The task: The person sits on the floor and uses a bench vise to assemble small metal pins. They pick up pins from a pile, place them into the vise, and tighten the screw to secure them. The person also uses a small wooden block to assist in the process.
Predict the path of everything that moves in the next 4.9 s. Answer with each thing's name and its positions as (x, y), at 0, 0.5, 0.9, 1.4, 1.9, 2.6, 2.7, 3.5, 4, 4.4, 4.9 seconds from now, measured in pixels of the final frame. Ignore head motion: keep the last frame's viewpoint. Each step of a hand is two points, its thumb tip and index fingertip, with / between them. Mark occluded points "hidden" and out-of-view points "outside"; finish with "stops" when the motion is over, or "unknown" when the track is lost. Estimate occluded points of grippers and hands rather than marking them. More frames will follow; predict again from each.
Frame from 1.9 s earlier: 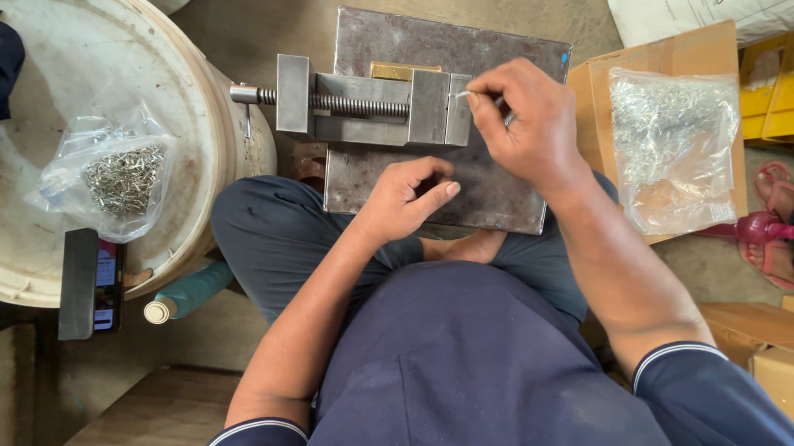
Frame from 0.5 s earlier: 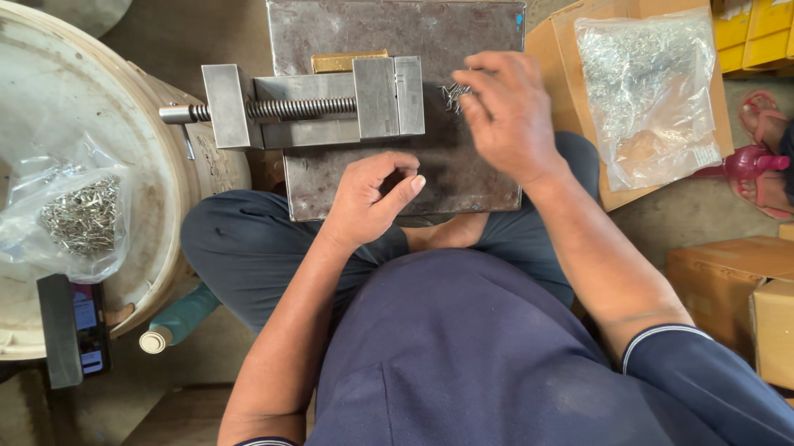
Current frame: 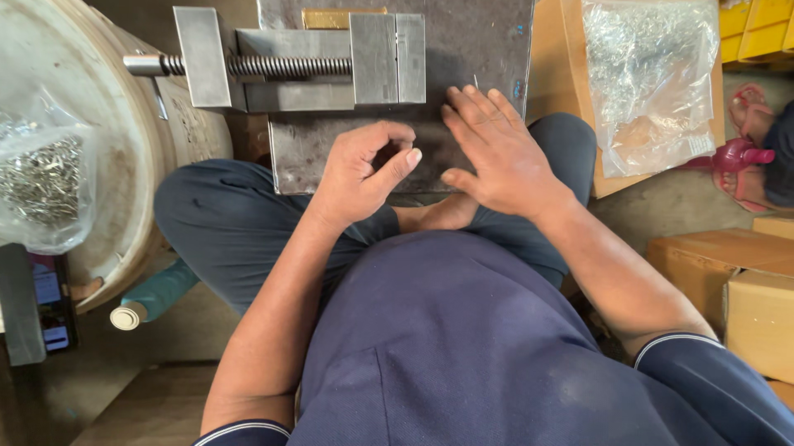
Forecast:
thin metal pin: hidden hidden hidden (448, 135) (423, 139) (412, 37) (413, 39) hidden hidden hidden hidden
left hand: (415, 154)/(410, 141) (414, 155)/(408, 144) (417, 156)/(410, 143) (433, 153)/(422, 152) (415, 140)/(418, 152) (425, 151)/(421, 142) (426, 151)/(422, 142) (418, 150)/(414, 140) (421, 153)/(417, 143) stops
right hand: (448, 172)/(451, 106) (497, 112)/(497, 101) (485, 108)/(489, 104) (457, 134)/(463, 129) (431, 144)/(431, 136) (422, 35)/(426, 26) (422, 36)/(425, 27) (493, 123)/(494, 113) (481, 117)/(487, 114) (490, 119)/(491, 108) (476, 120)/(481, 119)

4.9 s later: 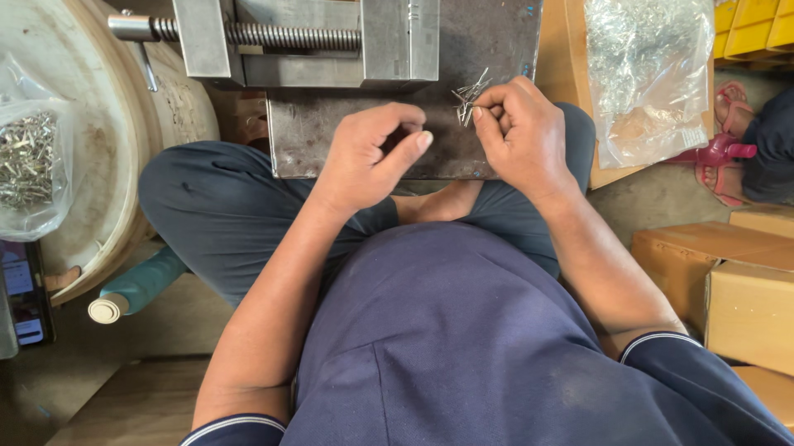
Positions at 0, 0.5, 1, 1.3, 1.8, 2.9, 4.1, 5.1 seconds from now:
thin metal pin: (473, 108) (436, 124) (439, 125) (437, 126) (458, 86) (420, 22) (418, 7) hidden
left hand: (427, 138)/(421, 124) (437, 139)/(434, 133) (434, 137)/(431, 134) (432, 136)/(430, 139) (421, 126)/(429, 131) (416, 122)/(426, 131) (416, 126)/(424, 135) (427, 136)/(421, 149)
right hand: (476, 107)/(482, 106) (444, 119)/(450, 117) (449, 125)/(449, 120) (451, 123)/(449, 111) (472, 80)/(472, 80) (436, 23)/(434, 7) (432, 7)/outside (432, 118)/(438, 118)

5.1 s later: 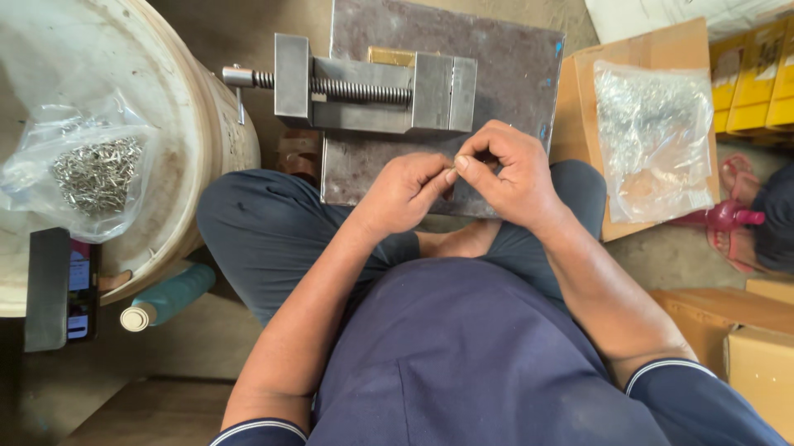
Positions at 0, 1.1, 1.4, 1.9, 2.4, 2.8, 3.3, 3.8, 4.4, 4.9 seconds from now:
thin metal pin: (454, 168) (456, 78) hidden hidden hidden hidden hidden hidden hidden hidden
thin metal pin: hidden (455, 161) (451, 166) (468, 85) (453, 89) hidden hidden hidden hidden hidden
thin metal pin: hidden hidden hidden hidden hidden hidden (483, 168) (486, 172) (486, 166) (463, 176)
left hand: (456, 175)/(448, 186) (452, 169)/(454, 178) (452, 172)/(452, 183) (459, 179)/(454, 175) (457, 178)/(453, 174) (451, 176)/(446, 170) (450, 175)/(445, 170) (450, 172)/(443, 166) (467, 198)/(457, 177) (463, 188)/(450, 189)
right hand: (462, 159)/(466, 160) (484, 94)/(482, 87) (460, 168)/(458, 155) (480, 83)/(485, 80) (462, 87)/(466, 81) (504, 148)/(505, 140) (489, 169)/(489, 162) (490, 176)/(492, 166) (490, 165)/(494, 161) (471, 181)/(472, 172)

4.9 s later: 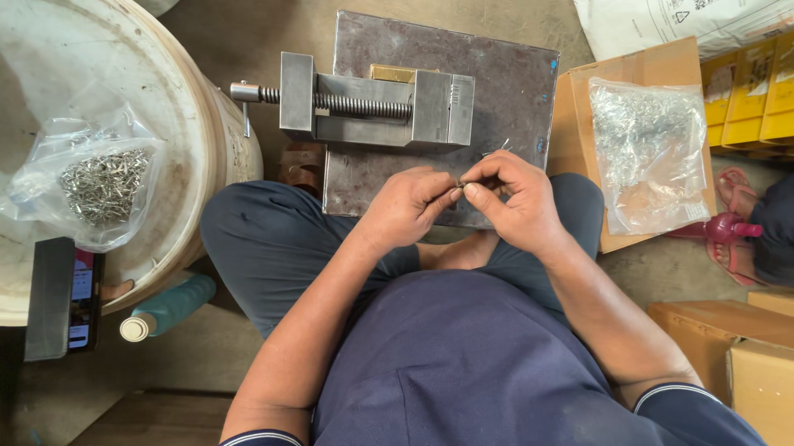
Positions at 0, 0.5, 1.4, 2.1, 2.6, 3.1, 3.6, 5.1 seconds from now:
thin metal pin: (460, 183) (463, 171) (455, 97) hidden hidden hidden hidden hidden
thin metal pin: hidden hidden hidden hidden (485, 170) (484, 174) (462, 182) (465, 94)
left hand: (461, 195)/(448, 196) (461, 188)/(457, 177) (459, 192)/(454, 177) (458, 191)/(452, 176) (455, 189)/(449, 177) (456, 187)/(451, 177) (462, 193)/(453, 187) (456, 182)/(448, 185)
right hand: (469, 188)/(469, 179) (472, 168)/(475, 162) (464, 100)/(464, 92) (490, 103)/(492, 89) (510, 183)/(511, 175) (490, 175)/(494, 174) (471, 184)/(476, 179) (471, 93)/(473, 88)

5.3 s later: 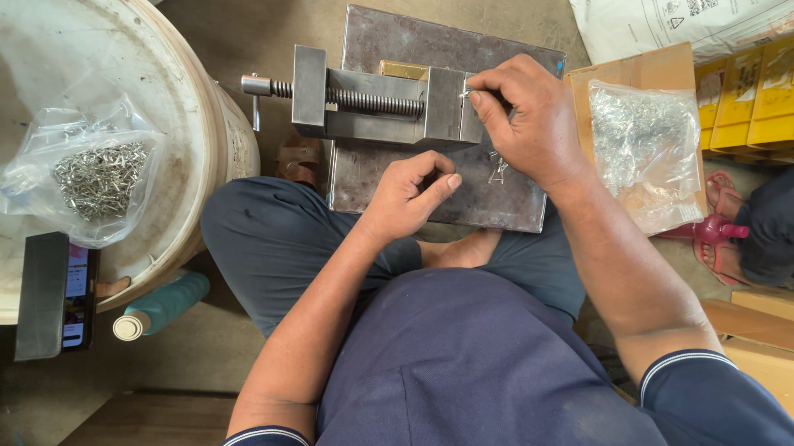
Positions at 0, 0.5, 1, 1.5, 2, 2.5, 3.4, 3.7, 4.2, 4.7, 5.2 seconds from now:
thin metal pin: hidden hidden hidden (485, 177) (455, 181) (450, 170) (466, 101) hidden hidden hidden hidden
thin metal pin: hidden hidden hidden hidden hidden hidden hidden hidden hidden (484, 181) (461, 182)
left hand: (457, 180)/(449, 181) (442, 178)/(432, 180) (445, 178)/(435, 181) (450, 180)/(446, 177) (453, 183)/(444, 199) (440, 170)/(441, 192) (452, 183)/(450, 191) (452, 181)/(451, 185) (445, 179)/(442, 183) (446, 180)/(442, 184) (454, 187)/(451, 191)
right hand: (475, 94)/(476, 84) (505, 180)/(506, 172) (493, 179)/(493, 172) (489, 178)/(493, 174) (454, 181)/(465, 181) (459, 178)/(460, 166) (470, 103)/(472, 95) (489, 101)/(486, 89) (499, 188)/(500, 177) (485, 184)/(489, 181) (469, 179)/(469, 184)

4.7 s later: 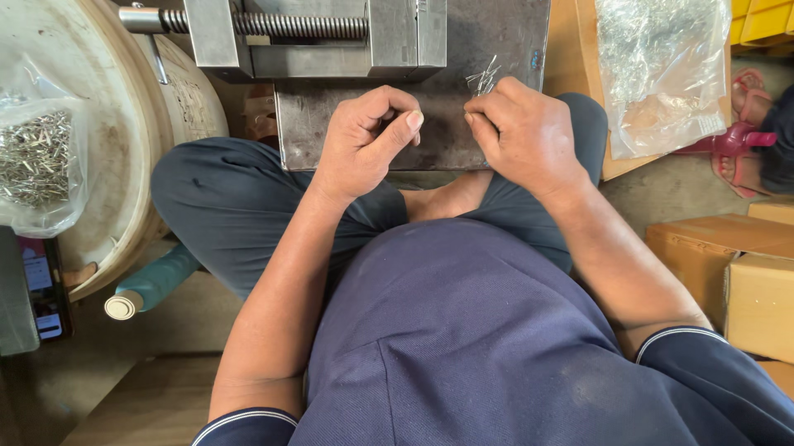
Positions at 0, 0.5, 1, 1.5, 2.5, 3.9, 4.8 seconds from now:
thin metal pin: (468, 113) (439, 118) (440, 37) (431, 4) hidden hidden hidden
thin metal pin: hidden hidden hidden hidden hidden (475, 104) (437, 119)
left hand: (418, 118)/(415, 123) (429, 125)/(428, 130) (422, 120)/(422, 128) (428, 123)/(422, 129) (417, 120)/(409, 124) (420, 122)/(411, 125) (433, 133)/(435, 131)
right hand: (469, 117)/(474, 112) (450, 113)/(450, 119) (456, 33)/(465, 28) outside (498, 112)/(500, 101) (474, 113)/(482, 99) (448, 122)/(449, 110)

